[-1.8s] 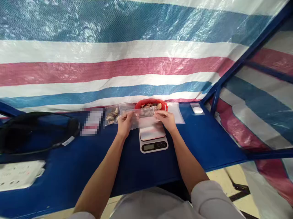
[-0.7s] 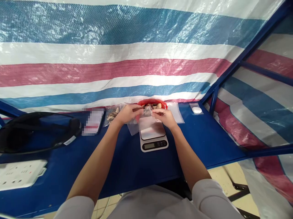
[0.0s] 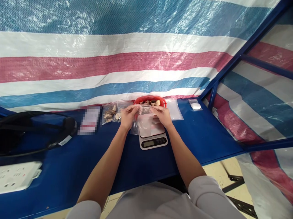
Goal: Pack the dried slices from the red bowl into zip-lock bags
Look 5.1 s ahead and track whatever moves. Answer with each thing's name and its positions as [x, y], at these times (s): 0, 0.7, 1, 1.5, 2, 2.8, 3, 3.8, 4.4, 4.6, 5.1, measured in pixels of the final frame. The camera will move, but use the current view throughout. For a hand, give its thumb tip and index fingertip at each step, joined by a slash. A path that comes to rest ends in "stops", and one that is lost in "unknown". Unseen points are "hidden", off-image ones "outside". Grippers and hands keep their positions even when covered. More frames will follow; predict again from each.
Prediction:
empty clear zip-lock bag: [143, 122] [150, 122] [164, 118] [176, 107] [173, 108] stops
left hand: [140, 106]/[140, 108] [148, 109]/[148, 110] [158, 107]/[158, 109] [175, 114]/[177, 111] [175, 121]/[174, 118] [177, 121]/[174, 117] [176, 121]/[173, 116] [170, 120]/[169, 115] [137, 126]/[137, 121] [136, 128]/[137, 122] [136, 128]/[136, 121]
right hand: [151, 108]/[150, 108] [155, 109]/[154, 110] [168, 105]/[166, 105] [180, 96]/[177, 98] [174, 99]/[173, 97] [168, 108]/[164, 105] [167, 107]/[163, 105] [175, 110]/[170, 107] [167, 124]/[163, 120] stops

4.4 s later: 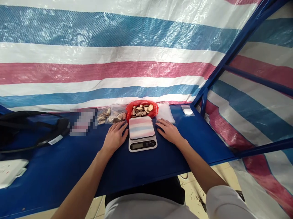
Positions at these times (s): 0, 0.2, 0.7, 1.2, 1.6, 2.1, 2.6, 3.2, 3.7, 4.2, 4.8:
clear zip-lock bag with dried slices: [120, 114] [120, 114] [120, 114] [120, 114] [120, 114] [120, 114] [117, 112] [133, 118] [135, 119] stops
left hand: [128, 129]/[129, 124] [127, 131]/[129, 125] [127, 132]/[128, 125] [126, 129]/[128, 124] [119, 123]/[125, 114] [121, 120]/[125, 115] [119, 116]/[116, 111] [128, 119]/[126, 118] [126, 120]/[125, 122] [121, 118]/[120, 115] [139, 111]/[136, 119]
right hand: [158, 129]/[155, 124] [158, 129]/[154, 124] [158, 130]/[154, 124] [158, 129]/[154, 124] [157, 126]/[153, 123] [157, 127]/[152, 124] [157, 126]/[152, 122] [144, 115]/[143, 109] [144, 116]/[145, 114] [143, 116]/[143, 114] [138, 114]/[136, 112]

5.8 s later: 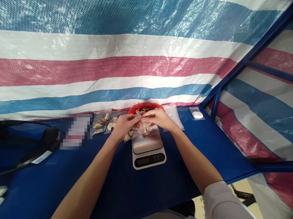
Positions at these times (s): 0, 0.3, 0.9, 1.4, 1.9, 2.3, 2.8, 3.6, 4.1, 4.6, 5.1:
clear zip-lock bag with dried slices: [139, 128] [138, 129] [138, 129] [138, 129] [139, 129] [139, 128] [140, 126] [139, 126] [136, 116] [139, 104] [141, 101]
left hand: [144, 116]/[142, 123] [144, 117]/[143, 122] [142, 120]/[140, 124] [139, 120]/[137, 124] [140, 120]/[136, 125] [137, 120]/[133, 123] [145, 128]/[142, 113] [144, 127]/[140, 111] [135, 122]/[129, 119] [137, 107]/[131, 103] [136, 100]/[131, 97]
right hand: [141, 121]/[140, 120] [140, 122]/[141, 124] [142, 121]/[142, 123] [143, 120]/[143, 122] [146, 121]/[146, 122] [149, 121]/[149, 123] [149, 116]/[148, 117] [142, 119]/[142, 121] [150, 111]/[149, 111] [154, 95]/[152, 96] [153, 100]/[153, 101]

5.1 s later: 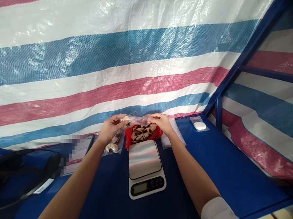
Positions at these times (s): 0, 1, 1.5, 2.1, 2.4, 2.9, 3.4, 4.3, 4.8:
left hand: [129, 122]/[126, 118] [128, 115]/[129, 117] [132, 118]/[131, 120] [129, 117]/[129, 120] [127, 114]/[127, 117] [128, 116]/[126, 118] [129, 115]/[129, 117] [125, 114]/[128, 115] [128, 120]/[128, 118]
right hand: [147, 118]/[148, 118] [145, 122]/[145, 124] [148, 122]/[148, 125] [147, 121]/[147, 122] [146, 122]/[146, 123] [146, 122]/[147, 123] [145, 123]/[146, 122] [144, 122]/[144, 121] [146, 122]/[147, 121]

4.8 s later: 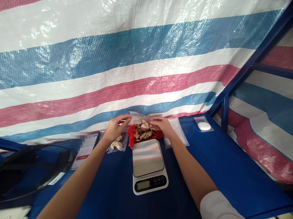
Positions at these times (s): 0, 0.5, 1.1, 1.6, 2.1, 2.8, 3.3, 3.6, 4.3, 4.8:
clear zip-lock bag with dried slices: [140, 120] [139, 119] [138, 119] [138, 119] [137, 120] [133, 121] [133, 122] [133, 123] [134, 122] [136, 120]
left hand: [132, 119]/[132, 117] [132, 115]/[131, 117] [130, 117]/[129, 118] [128, 115]/[128, 116] [128, 116]/[127, 117] [121, 117]/[121, 117] [122, 121]/[124, 122] [124, 120]/[125, 121] [122, 120]/[125, 121] [125, 117]/[128, 118]
right hand: [150, 121]/[150, 120] [145, 126]/[146, 117] [147, 122]/[147, 119] [148, 118]/[148, 119] [146, 121]/[147, 120] [142, 121]/[141, 122] [144, 122]/[144, 122] [142, 124]/[142, 123] [142, 122]/[142, 120] [146, 119]/[147, 118]

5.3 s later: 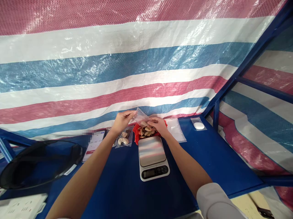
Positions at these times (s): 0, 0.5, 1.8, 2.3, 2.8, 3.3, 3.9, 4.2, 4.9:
clear zip-lock bag with dried slices: [142, 117] [142, 117] [146, 134] [146, 138] [145, 141] [157, 139] [177, 132] [178, 128] [176, 128]
left hand: [138, 113]/[138, 114] [138, 115]/[138, 118] [139, 136]/[138, 134] [135, 137]/[135, 138] [139, 136]/[138, 131] [160, 130]/[159, 130] [171, 128]/[169, 127] [179, 134]/[180, 132] [179, 139]/[177, 137]
right hand: [148, 122]/[147, 121] [149, 123]/[149, 122] [156, 134]/[156, 130] [158, 137]/[158, 133] [158, 137]/[156, 133] [167, 130]/[165, 126] [181, 121]/[179, 118] [178, 117]/[178, 115] [176, 123]/[171, 122]

